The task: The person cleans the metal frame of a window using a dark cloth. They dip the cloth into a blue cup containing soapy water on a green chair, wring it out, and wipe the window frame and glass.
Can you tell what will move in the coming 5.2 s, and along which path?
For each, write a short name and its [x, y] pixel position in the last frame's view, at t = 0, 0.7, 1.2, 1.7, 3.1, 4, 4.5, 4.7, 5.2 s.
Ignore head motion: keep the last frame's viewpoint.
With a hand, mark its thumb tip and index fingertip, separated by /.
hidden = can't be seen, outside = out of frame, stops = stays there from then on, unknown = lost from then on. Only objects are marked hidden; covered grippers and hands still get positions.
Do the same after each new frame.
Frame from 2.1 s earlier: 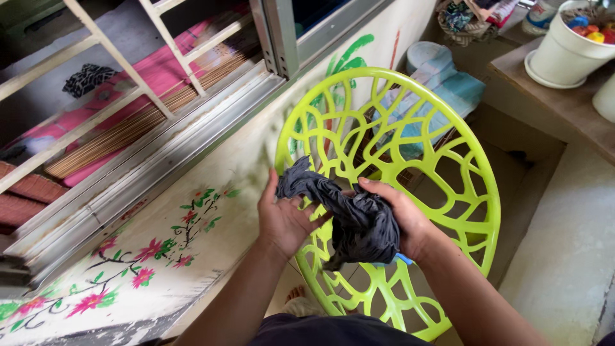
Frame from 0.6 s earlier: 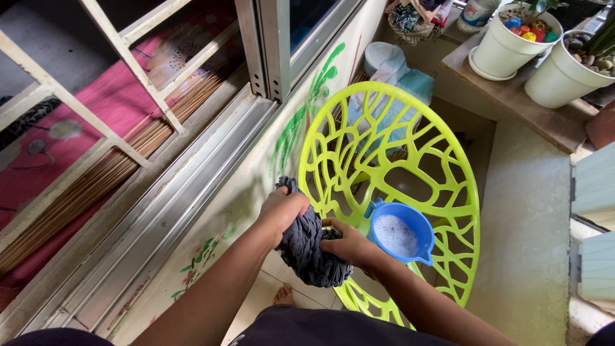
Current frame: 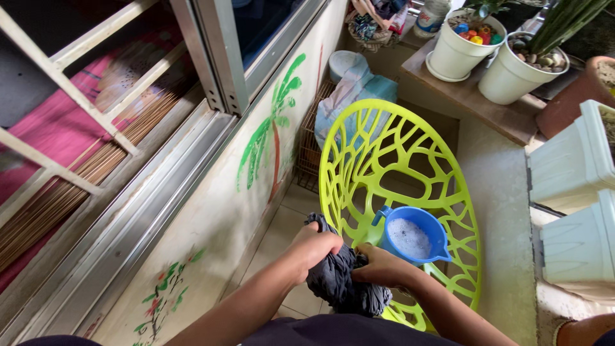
dark grey cloth: [341, 277] [299, 230] [278, 194] [277, 208] [241, 94] [226, 147] [231, 155] [229, 162] [224, 177]
metal-framed sliding glass window: [250, 40] [250, 40] [250, 40] [250, 40] [221, 41] [244, 45] [245, 53] [237, 57] [229, 76]
left hand: [335, 247]/[333, 241] [310, 206]/[313, 202] [246, 171]/[253, 150] [276, 174]/[286, 145] [178, 58]/[118, 35] [190, 62]/[140, 53] [185, 82]/[132, 71] [183, 91]/[126, 79] [163, 102]/[104, 90]
right hand: [355, 277]/[354, 254] [314, 248]/[305, 230] [343, 172]/[355, 174] [272, 172]/[261, 169] [240, 72]/[243, 69] [233, 112]/[231, 108] [241, 129]/[232, 125] [238, 135]/[228, 130] [235, 151]/[219, 148]

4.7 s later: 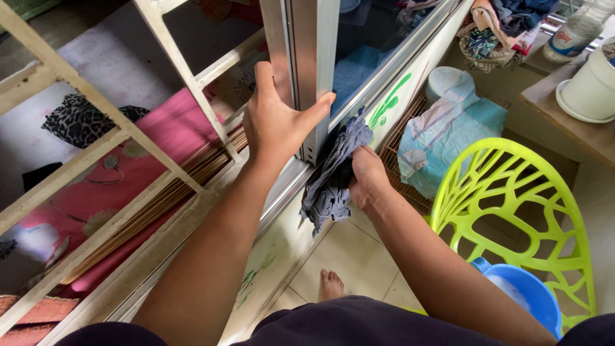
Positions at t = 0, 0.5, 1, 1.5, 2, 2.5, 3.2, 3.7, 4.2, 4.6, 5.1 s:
dark grey cloth: [334, 171] [329, 187] [312, 206] [251, 254] [196, 294] [151, 344] [189, 302] [312, 245] [391, 196] [390, 180] [385, 181]
lime green plastic chair: [511, 235] [511, 235] [511, 235] [511, 235] [511, 235] [511, 235] [511, 235] [511, 235] [511, 235] [511, 235] [466, 193]
metal-framed sliding glass window: [351, 56] [336, 76] [305, 90] [268, 110] [234, 128] [191, 149] [236, 101] stops
left hand: [330, 97]/[277, 78] [314, 109]/[259, 90] [259, 166]/[209, 145] [159, 241]/[106, 206] [62, 308]/[6, 268] outside outside [302, 214]/[298, 209] [375, 211]/[380, 179] [385, 163]/[384, 154] [393, 150]/[386, 122]
right hand: [350, 144]/[339, 137] [345, 161]/[330, 155] [322, 175]/[305, 174] [259, 208]/[240, 215] [194, 245]/[181, 256] [140, 309]/[134, 309] [185, 267]/[179, 268] [327, 212]/[312, 208] [403, 188]/[391, 180] [412, 175]/[421, 190] [388, 261]/[413, 235]

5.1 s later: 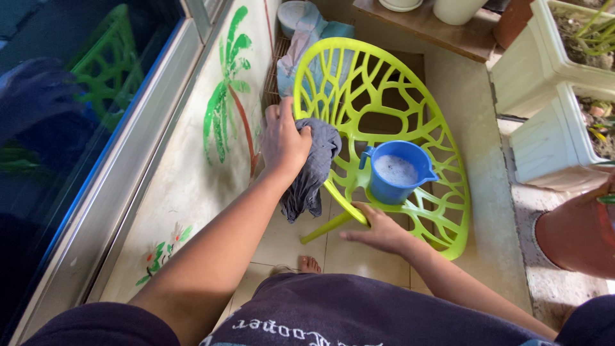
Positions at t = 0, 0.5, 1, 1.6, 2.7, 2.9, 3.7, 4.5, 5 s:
dark grey cloth: [313, 163] [314, 170] [313, 173] [302, 188] [296, 182] [297, 175] [299, 181] [300, 182] [291, 184]
lime green plastic chair: [382, 144] [374, 141] [373, 142] [375, 159] [369, 163] [370, 161] [370, 163] [371, 166] [367, 169]
blue plastic cup: [398, 171] [395, 165] [394, 168] [394, 188] [394, 189] [398, 189] [404, 196] [401, 197] [393, 201]
left hand: [308, 129]/[291, 104] [324, 144]/[281, 119] [316, 149]/[279, 119] [306, 167]/[273, 134] [294, 164]/[268, 133] [298, 158]/[276, 131] [298, 165]/[279, 138] [299, 165]/[282, 140] [291, 166]/[277, 143]
right hand: [345, 237]/[356, 202] [384, 233]/[377, 221] [384, 239]/[375, 228] [374, 270]/[370, 264] [400, 282]/[396, 275] [398, 278]/[393, 271] [399, 276]/[396, 273] [396, 275]/[393, 272] [386, 282]/[383, 278]

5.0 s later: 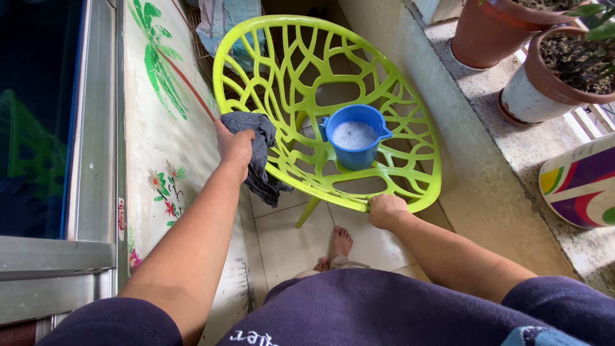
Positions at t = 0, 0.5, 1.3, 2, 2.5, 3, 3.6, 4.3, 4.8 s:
dark grey cloth: [259, 152] [261, 154] [265, 173] [247, 201] [219, 169] [225, 167] [198, 184] [179, 140] [179, 131]
lime green plastic chair: [329, 115] [332, 120] [329, 129] [330, 161] stops
blue plastic cup: [356, 136] [358, 140] [356, 137] [323, 186] [323, 186] [323, 186] [323, 186] hidden hidden
left hand: [252, 135]/[232, 117] [255, 138]/[233, 121] [259, 159]/[228, 150] [257, 156]/[232, 148] [213, 138]/[193, 149] [208, 151]/[191, 145] [197, 146]/[192, 138] [168, 143]/[164, 131] [171, 137]/[161, 116]
right hand: [376, 212]/[374, 210] [378, 224]/[375, 221] [395, 250]/[388, 238] [266, 171]/[262, 172] [229, 135]/[230, 142] [234, 144]/[241, 143] [198, 142]/[178, 153] [191, 102]/[168, 118] [192, 100]/[171, 113]

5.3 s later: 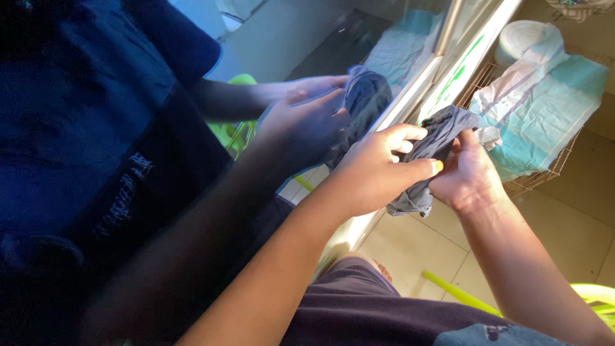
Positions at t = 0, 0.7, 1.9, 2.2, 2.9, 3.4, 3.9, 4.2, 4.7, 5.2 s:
dark grey cloth: [432, 152] [423, 153] [408, 168] [401, 194] [420, 209] [456, 166] [479, 133] [489, 104] [513, 1] outside
left hand: [433, 169]/[426, 139] [448, 151]/[440, 117] [437, 130]/[426, 91] [458, 152]/[449, 127] [517, 112]/[499, 75] [548, 64]/[517, 39] [532, 52]/[509, 29] [530, 22]/[499, 8] outside outside
right hand: [458, 121]/[437, 120] [443, 118]/[420, 117] [420, 118]/[397, 115] [413, 137]/[397, 132] [438, 148]/[424, 144] [469, 106]/[454, 105] [481, 85]/[467, 78] [477, 65]/[460, 62] outside outside

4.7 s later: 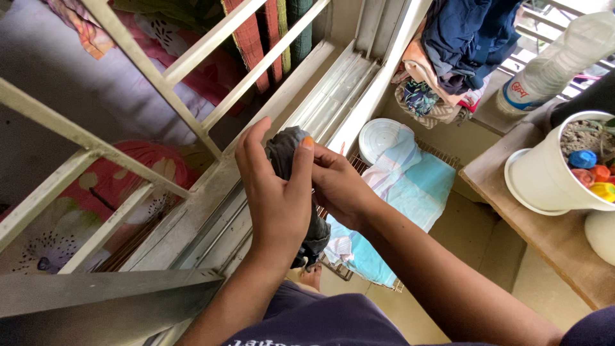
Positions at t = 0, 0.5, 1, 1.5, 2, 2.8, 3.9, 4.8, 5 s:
dark grey cloth: [303, 192] [364, 162] [331, 165] [221, 248] [208, 208] [195, 212] [199, 179] [228, 177] [250, 151]
left hand: [307, 143]/[269, 117] [370, 127]/[343, 117] [346, 182]/[309, 163] [242, 252]/[224, 254] [225, 205]/[217, 209] [203, 214]/[199, 221] [183, 232]/[178, 234] [220, 173]/[198, 165] [247, 151]/[221, 136]
right hand: [297, 159]/[286, 157] [359, 136]/[341, 120] [320, 143]/[301, 126] [191, 252]/[158, 243] [182, 203]/[166, 191] [163, 206]/[153, 197] [176, 156]/[178, 139] [190, 166]/[203, 165] [218, 140]/[228, 136]

